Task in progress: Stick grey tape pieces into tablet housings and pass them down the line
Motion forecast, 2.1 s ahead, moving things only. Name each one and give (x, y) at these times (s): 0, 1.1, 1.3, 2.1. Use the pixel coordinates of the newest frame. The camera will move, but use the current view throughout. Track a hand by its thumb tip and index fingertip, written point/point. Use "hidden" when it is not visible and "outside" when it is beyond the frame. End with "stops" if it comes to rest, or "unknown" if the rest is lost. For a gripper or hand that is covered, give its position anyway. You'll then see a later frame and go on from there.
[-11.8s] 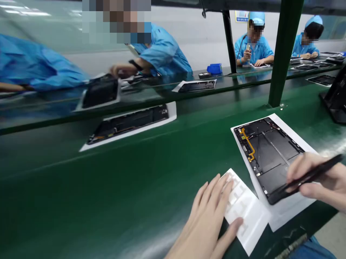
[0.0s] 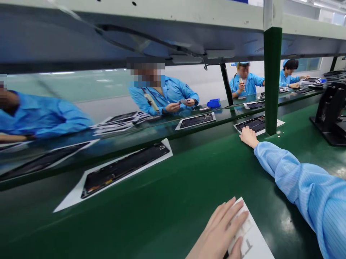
black tablet housing on white paper: (256, 125) (277, 194) (296, 212) (296, 212)
white sheet of grey tape pieces: (250, 234) outside outside outside
black tweezers: hidden (336, 202) outside (250, 219)
left hand: (238, 240)/(252, 209) (234, 254)/(245, 223) outside/(249, 221) outside/(251, 219)
right hand: (240, 136)/(241, 131) (340, 207)/(334, 216) (327, 201)/(335, 217) (241, 229)/(250, 234)

